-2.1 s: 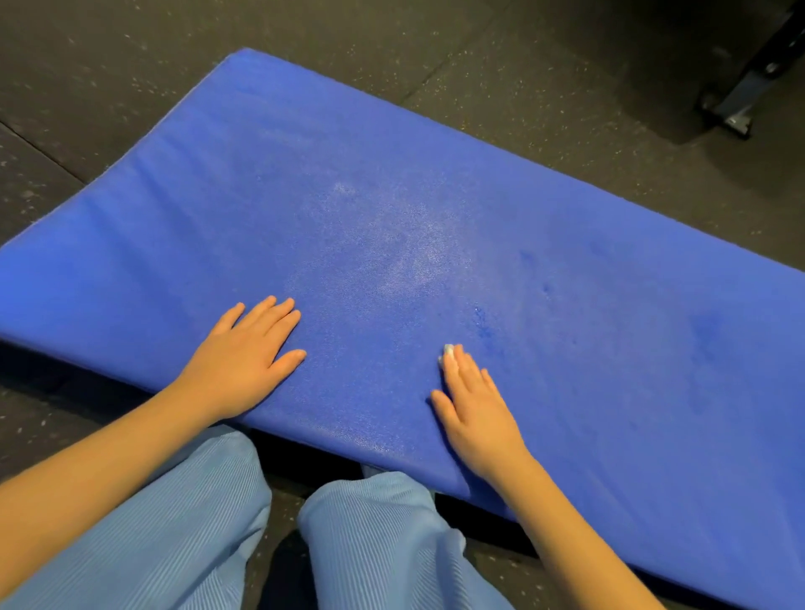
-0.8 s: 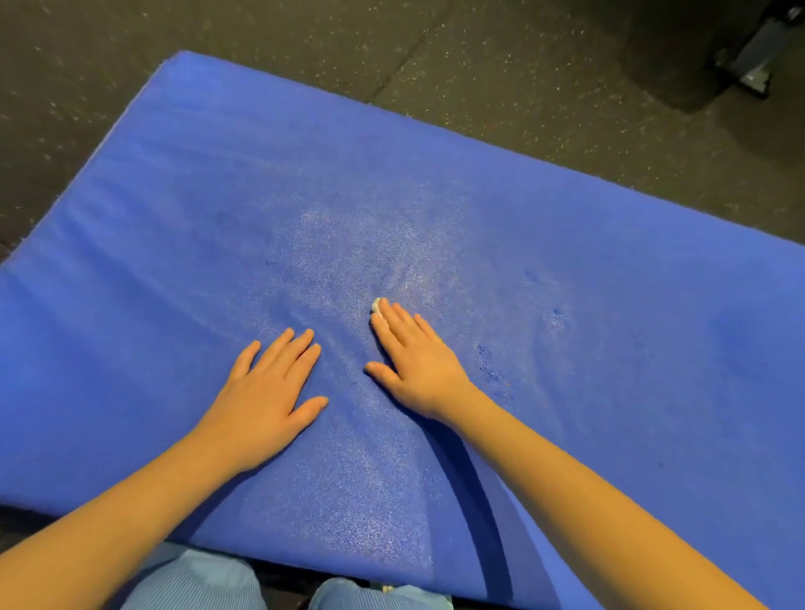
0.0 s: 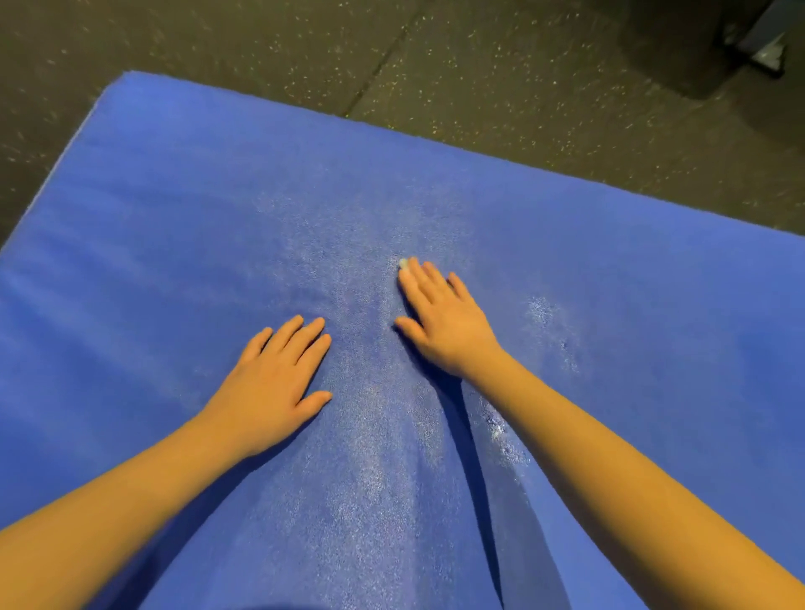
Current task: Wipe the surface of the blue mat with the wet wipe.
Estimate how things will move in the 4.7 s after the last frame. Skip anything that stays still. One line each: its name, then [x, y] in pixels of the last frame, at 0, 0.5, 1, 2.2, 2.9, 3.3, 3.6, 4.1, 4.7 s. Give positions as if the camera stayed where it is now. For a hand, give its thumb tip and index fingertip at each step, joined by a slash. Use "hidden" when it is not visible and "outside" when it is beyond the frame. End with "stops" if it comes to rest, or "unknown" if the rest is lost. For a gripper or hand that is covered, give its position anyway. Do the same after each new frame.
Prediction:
white wet wipe: [404, 264] [485, 191] [450, 154] [518, 204] [493, 239] [464, 304] [470, 322] [475, 368] [477, 419]
left hand: [326, 394]/[315, 349] [353, 351]/[341, 302] [355, 349]/[343, 300] [339, 369]/[340, 299] [348, 364]/[351, 300] [366, 376]/[346, 324] [366, 384]/[341, 341] [375, 439]/[356, 402] [394, 567]/[377, 427]
right hand: [399, 313]/[407, 261] [460, 217]/[485, 189] [424, 186]/[450, 161] [482, 237]/[515, 206] [462, 283]/[489, 241] [443, 361]/[460, 305] [441, 379]/[465, 325] [461, 429]/[471, 365] [440, 487]/[469, 412]

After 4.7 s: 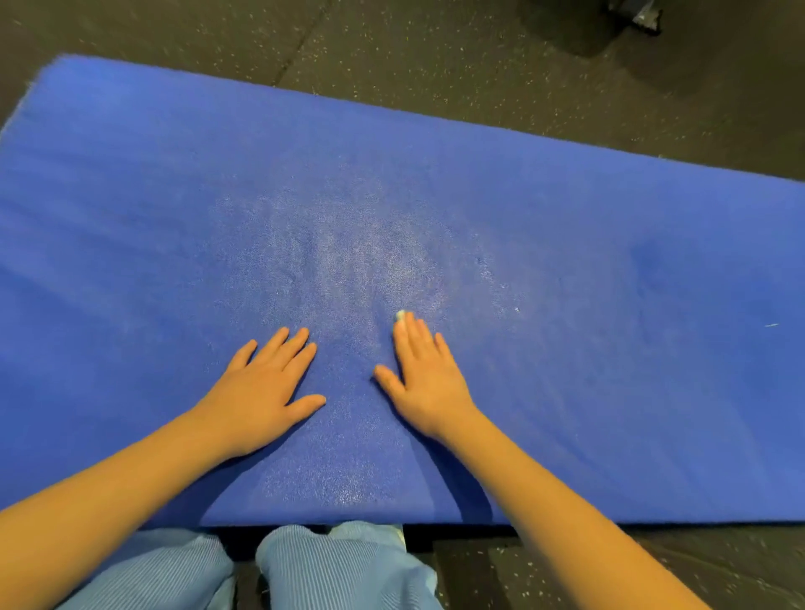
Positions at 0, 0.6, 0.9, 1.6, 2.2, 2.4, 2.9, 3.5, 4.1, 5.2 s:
white wet wipe: [401, 316] [439, 361] [443, 403] [487, 424] [444, 390] [491, 341] [442, 325] [474, 278] [426, 236] [425, 117]
left hand: [320, 401]/[317, 333] [317, 422]/[309, 347] [309, 417]/[308, 349] [309, 417]/[307, 350] [309, 417]/[307, 349] [306, 415]/[307, 348] [309, 417]/[310, 349] [328, 372]/[325, 329] [328, 312]/[317, 286] [342, 272]/[327, 249]
right hand: [372, 369]/[397, 316] [420, 413]/[433, 354] [435, 461]/[438, 396] [473, 473]/[484, 416] [424, 446]/[440, 383] [456, 371]/[484, 335] [416, 363]/[440, 320] [452, 306]/[475, 276] [407, 281]/[424, 241] [402, 143]/[425, 119]

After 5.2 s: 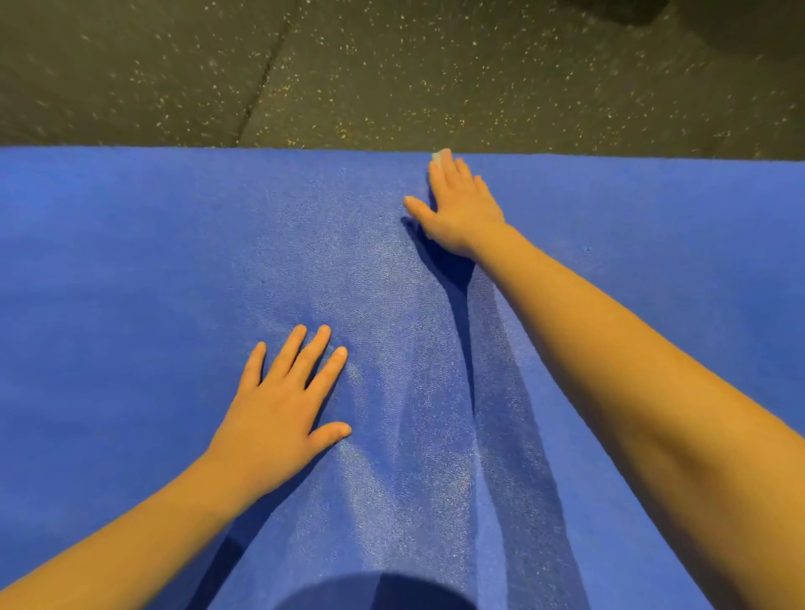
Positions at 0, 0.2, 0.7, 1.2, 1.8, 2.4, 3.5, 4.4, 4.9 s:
white wet wipe: [438, 158] [492, 149] [486, 194] [553, 244] [571, 335] [535, 506] outside outside outside
blue gym mat: [453, 409] [453, 409] [453, 409] [453, 409] [453, 409] [453, 409] [453, 409] [472, 459] [355, 556]
left hand: [351, 411]/[330, 359] [347, 420]/[329, 362] [352, 411]/[330, 361] [344, 423]/[322, 365] [355, 493]/[333, 415] [363, 597]/[346, 495] outside/[447, 589] outside outside
right hand: [411, 199]/[437, 158] [465, 179]/[488, 154] [462, 244]/[485, 196] [512, 287]/[546, 247] [537, 381]/[565, 335] [519, 601]/[527, 487] outside outside outside

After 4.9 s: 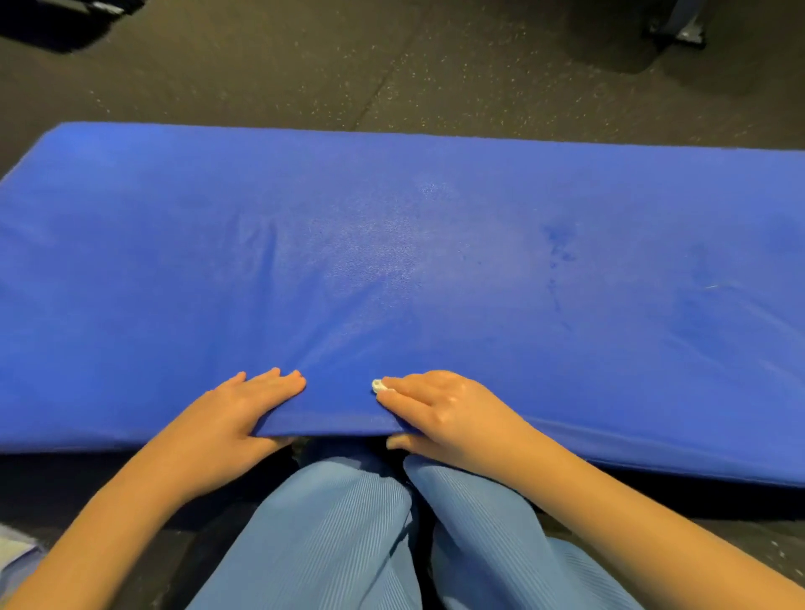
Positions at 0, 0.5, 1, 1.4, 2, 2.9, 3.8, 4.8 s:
white wet wipe: [379, 386] [428, 359] [418, 386] [400, 344] [434, 278] [416, 293] [439, 255] [411, 214]
blue gym mat: [428, 283] [419, 299] stops
left hand: [308, 434]/[316, 370] [351, 362]/[348, 327] [351, 372]/[349, 330] [355, 371]/[350, 333] [362, 332]/[348, 303] [361, 334]/[349, 305] [362, 341]/[348, 324] [375, 299]/[366, 287]
right hand: [388, 432]/[389, 393] [430, 408]/[425, 355] [439, 444]/[419, 381] [399, 397]/[396, 343] [411, 313]/[433, 278] [397, 339]/[414, 296] [427, 288]/[440, 257] [405, 251]/[411, 222]

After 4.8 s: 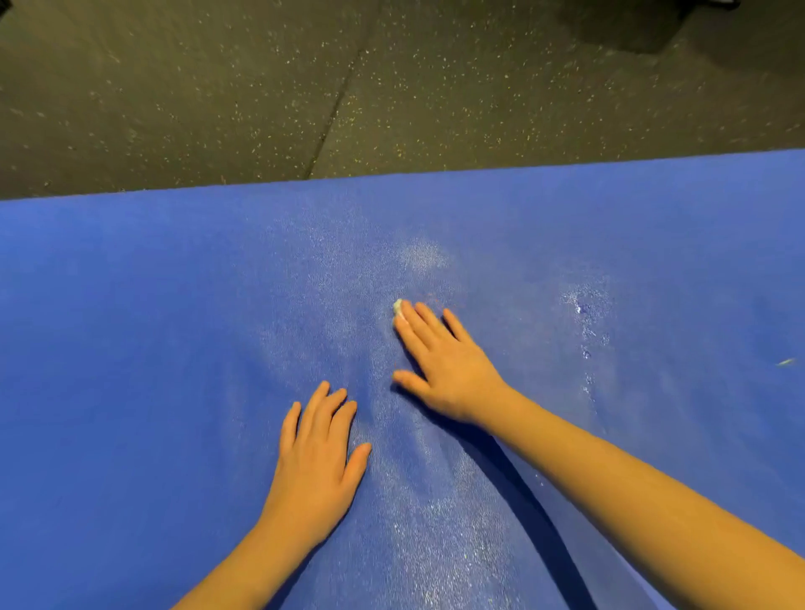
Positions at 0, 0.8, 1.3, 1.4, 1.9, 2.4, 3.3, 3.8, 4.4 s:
white wet wipe: [399, 308] [404, 221] [405, 169] [397, 170] [432, 172] [448, 197] [476, 205] [462, 251] [462, 313]
left hand: [363, 442]/[350, 409] [364, 323]/[347, 290] [362, 324]/[347, 291] [363, 324]/[347, 291] [362, 324]/[347, 292] [362, 324]/[347, 290] [362, 323]/[346, 290] [361, 324]/[345, 292] [401, 357]/[377, 328]
right hand: [397, 371]/[399, 311] [401, 266]/[406, 220] [394, 205]/[406, 166] [376, 212]/[395, 169] [418, 215]/[432, 172] [431, 233]/[435, 198] [450, 244]/[473, 202] [450, 297]/[460, 253] [444, 371]/[457, 320]

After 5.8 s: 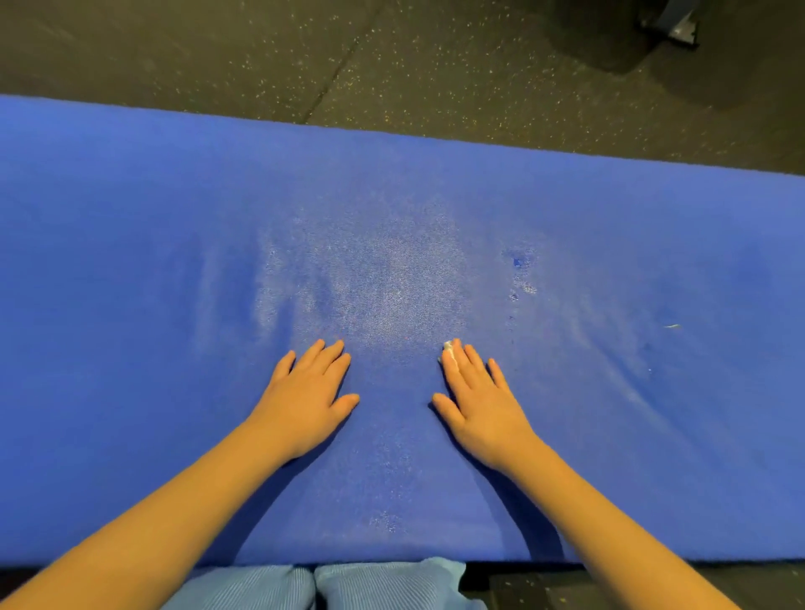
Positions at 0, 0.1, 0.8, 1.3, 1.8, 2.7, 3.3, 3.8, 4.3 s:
white wet wipe: [449, 348] [416, 385] [429, 406] [438, 487] [522, 439] [519, 348] [449, 320] [477, 277] [491, 235]
left hand: [355, 388]/[348, 342] [360, 396]/[349, 348] [358, 425]/[351, 363] [357, 423]/[351, 361] [358, 423]/[351, 360] [355, 422]/[351, 360] [358, 414]/[342, 390] [372, 373]/[363, 318] [377, 332]/[363, 308]
right hand: [444, 399]/[443, 343] [420, 445]/[414, 379] [425, 465]/[418, 398] [455, 554]/[430, 486] [515, 497]/[516, 430] [491, 378]/[515, 342] [431, 361]/[447, 316] [461, 307]/[475, 275] [461, 262]/[487, 234]

